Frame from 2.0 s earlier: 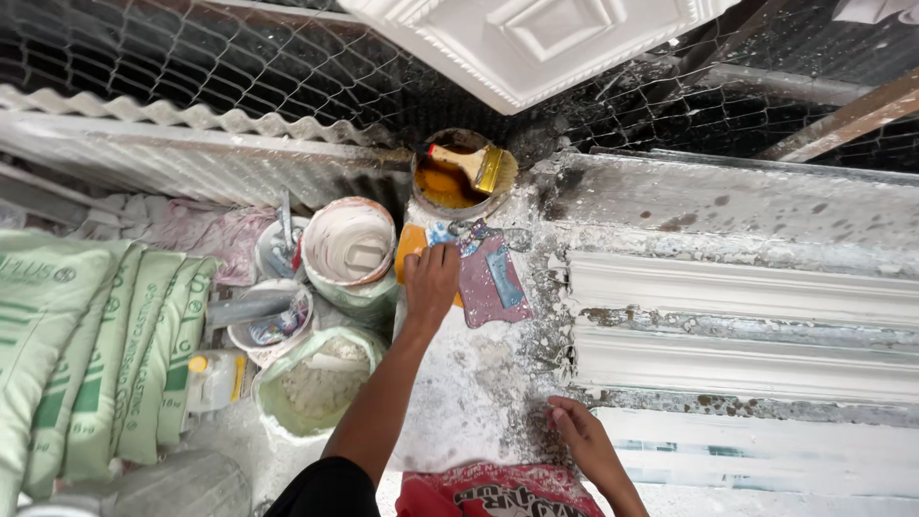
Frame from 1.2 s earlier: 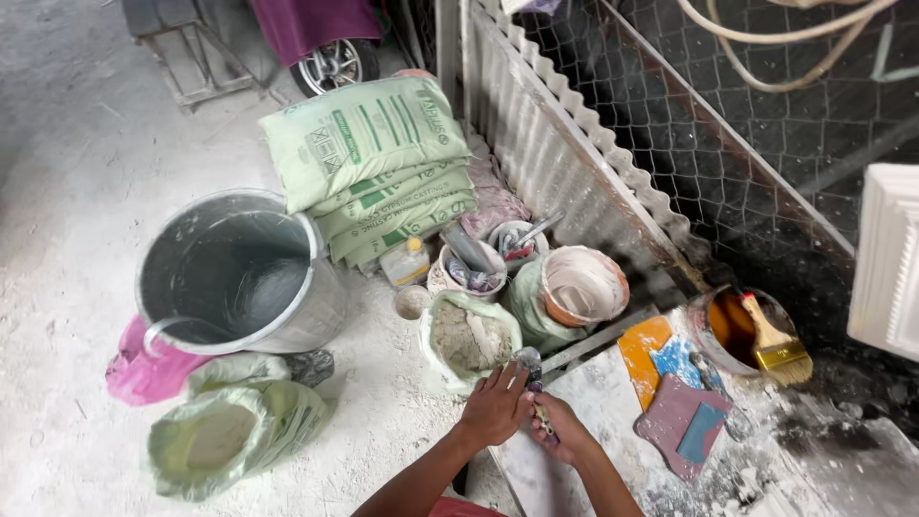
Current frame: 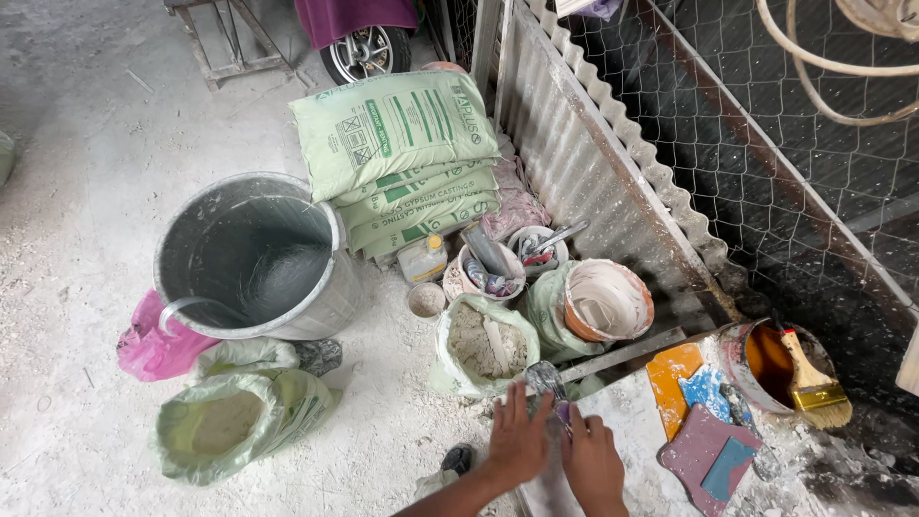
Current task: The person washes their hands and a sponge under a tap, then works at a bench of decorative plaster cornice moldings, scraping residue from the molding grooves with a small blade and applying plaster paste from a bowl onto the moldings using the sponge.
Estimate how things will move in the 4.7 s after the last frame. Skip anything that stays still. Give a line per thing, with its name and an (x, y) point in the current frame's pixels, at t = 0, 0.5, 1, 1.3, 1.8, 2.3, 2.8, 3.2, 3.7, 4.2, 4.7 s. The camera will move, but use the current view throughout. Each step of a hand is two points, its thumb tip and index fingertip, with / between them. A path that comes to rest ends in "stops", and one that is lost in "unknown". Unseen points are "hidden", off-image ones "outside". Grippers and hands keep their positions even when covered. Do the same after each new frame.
small metal scraper with purple patterned handle: (556, 398) (554, 434) (599, 473) (548, 441) (546, 464) outside outside outside outside outside outside
left hand: (544, 440)/(542, 392) (552, 479)/(549, 435) (591, 498)/(594, 449) (544, 469)/(539, 418) (541, 497)/(540, 450) outside outside outside outside outside outside
right hand: (564, 440)/(574, 409) (563, 467)/(571, 438) (598, 486)/(592, 487) (558, 440)/(550, 472) (558, 464)/(554, 503) outside outside outside outside outside outside

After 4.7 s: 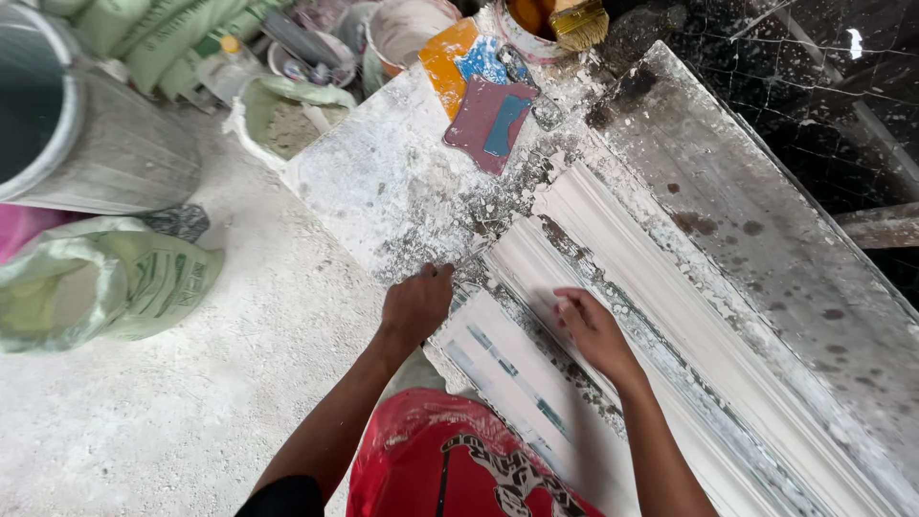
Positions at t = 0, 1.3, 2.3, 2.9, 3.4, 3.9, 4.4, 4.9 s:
small metal scraper with purple patterned handle: (442, 273) (485, 271) (493, 262) (491, 262) (500, 259) (494, 263) (508, 250) (521, 238)
left hand: (448, 284)/(447, 272) (464, 293)/(468, 275) (474, 283)/(476, 276) (476, 272)/(478, 264) (480, 268)/(480, 265) (475, 273)/(476, 264) (505, 267)/(493, 269) (502, 250)/(500, 245)
right hand: (563, 306)/(554, 296) (529, 266)/(532, 280) (528, 260)/(532, 260) (529, 248)/(531, 245) (526, 249)/(530, 251) (527, 267)/(527, 269) (522, 270)/(525, 273) (539, 260)/(540, 256)

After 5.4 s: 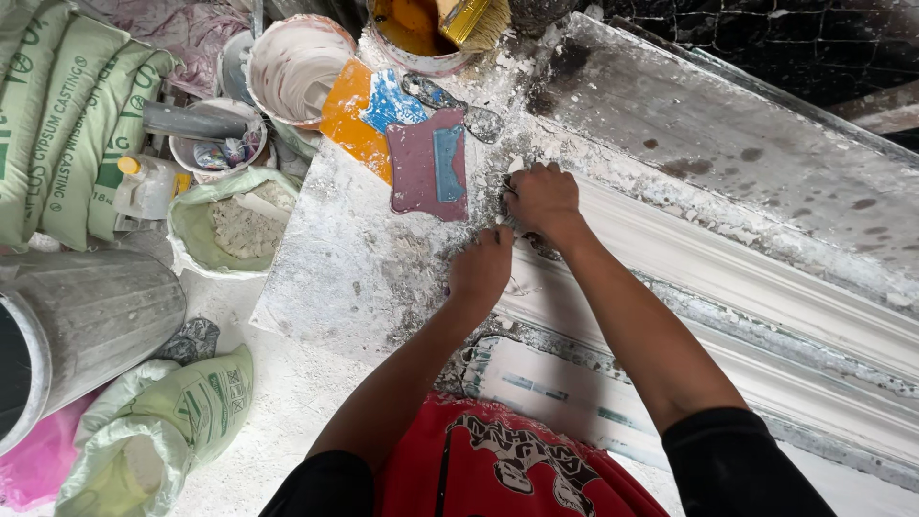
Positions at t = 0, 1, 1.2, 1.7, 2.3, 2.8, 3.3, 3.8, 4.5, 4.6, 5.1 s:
small metal scraper with purple patterned handle: (505, 225) (514, 225) (516, 223) (507, 212) (511, 217) (511, 211) (512, 211) (523, 196) stops
left hand: (499, 252)/(494, 232) (504, 249)/(497, 235) (508, 253)/(502, 236) (502, 243)/(497, 229) (499, 243)/(494, 228) (494, 238)/(490, 227) (500, 229)/(497, 228) (511, 211)/(505, 213) (508, 202)/(505, 205) (508, 201)/(505, 198) (519, 186)/(518, 187)
right hand: (509, 199)/(516, 187) (532, 193)/(534, 199) (525, 188)/(527, 197) (532, 185)/(540, 203) (551, 202)/(558, 200) (545, 197)/(547, 183) (547, 199)/(554, 203) (549, 199)/(555, 200) (545, 204)/(551, 209) (544, 206)/(550, 211) (542, 211)/(546, 215)

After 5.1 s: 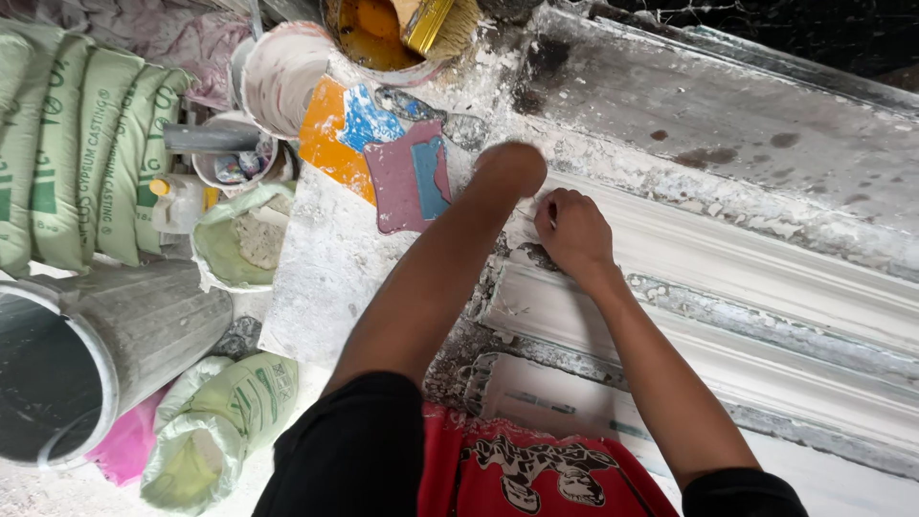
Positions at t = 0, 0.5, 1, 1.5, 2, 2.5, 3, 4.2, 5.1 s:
small metal scraper with purple patterned handle: (529, 183) (530, 187) (531, 186) (384, 285) (333, 281) (268, 257) (375, 301) (704, 372) (708, 346)
left hand: (522, 177)/(522, 177) (511, 178)/(508, 181) (522, 180)/(517, 176) (387, 302)/(365, 270) (343, 285)/(347, 270) (294, 272)/(270, 263) (394, 326)/(380, 302) (606, 349)/(585, 317) (671, 371)/(684, 334)
right hand: (543, 209)/(548, 212) (540, 211)/(549, 208) (544, 213)/(551, 205) (571, 268)/(568, 256) (527, 295)/(522, 279) (554, 282)/(549, 266) (539, 337)/(537, 318) (695, 408)/(709, 368) (726, 371)/(712, 335)

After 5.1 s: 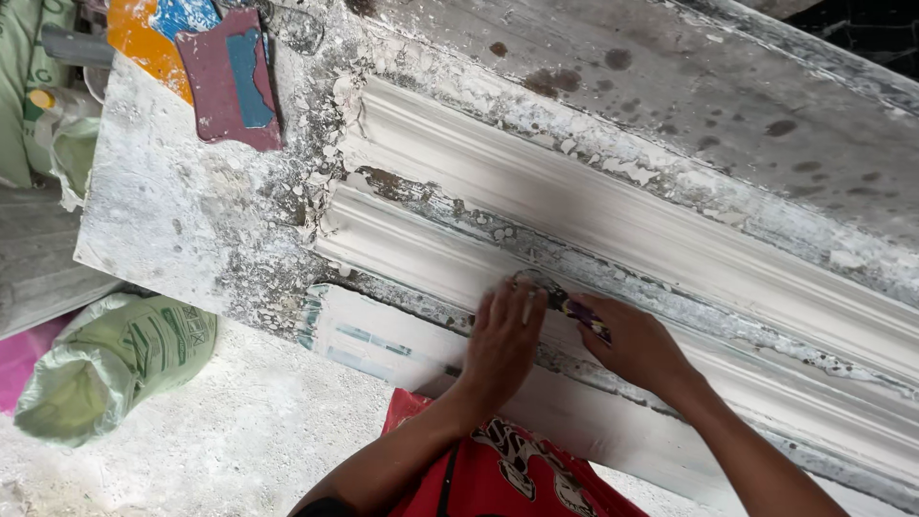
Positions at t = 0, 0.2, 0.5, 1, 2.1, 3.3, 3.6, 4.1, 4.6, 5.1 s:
small metal scraper with purple patterned handle: (564, 302) (582, 306) (572, 301) (557, 293) (463, 250) (428, 229) (423, 226) (397, 211) (416, 247) (291, 248)
left hand: (525, 325)/(538, 286) (555, 328)/(561, 293) (541, 310)/(541, 291) (528, 303)/(526, 284) (438, 267)/(435, 241) (396, 243)/(392, 214) (387, 241)/(387, 209) (375, 222)/(373, 198) (432, 266)/(451, 262) (281, 266)/(316, 258)
right hand: (578, 328)/(575, 292) (606, 335)/(595, 295) (592, 330)/(578, 287) (574, 321)/(565, 284) (475, 270)/(469, 236) (431, 246)/(422, 214) (424, 243)/(417, 211) (410, 231)/(403, 202) (437, 303)/(438, 246) (504, 331)/(501, 302)

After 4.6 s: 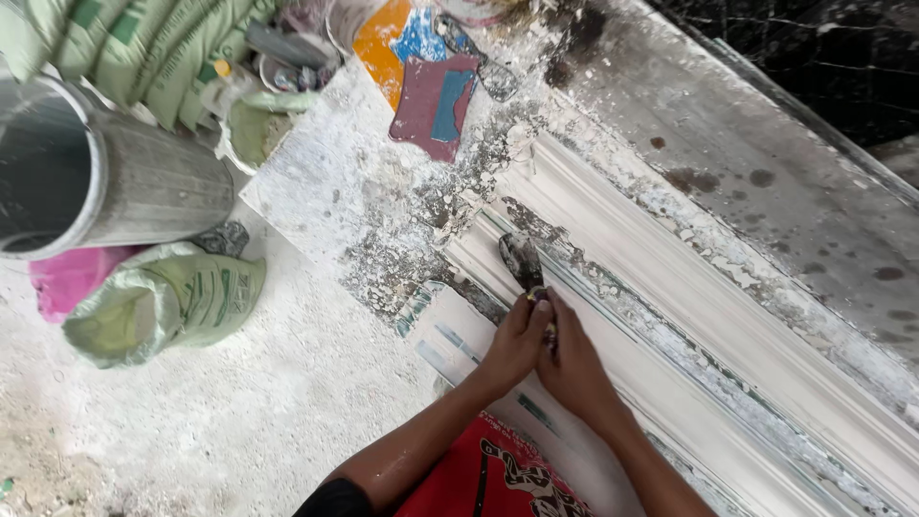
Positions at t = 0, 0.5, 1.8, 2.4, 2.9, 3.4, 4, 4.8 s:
small metal scraper with purple patterned handle: (531, 283) (431, 250) (625, 347) (637, 354) (658, 374) (691, 390) (816, 491) outside
left hand: (543, 303)/(552, 307) (421, 261)/(442, 265) (595, 342)/(612, 331) (613, 328)/(631, 341) (638, 353)/(648, 358) (679, 374)/(681, 377) (796, 476)/(799, 464) outside
right hand: (537, 337)/(552, 288) (580, 385)/(580, 359) outside/(560, 506) outside outside outside outside outside

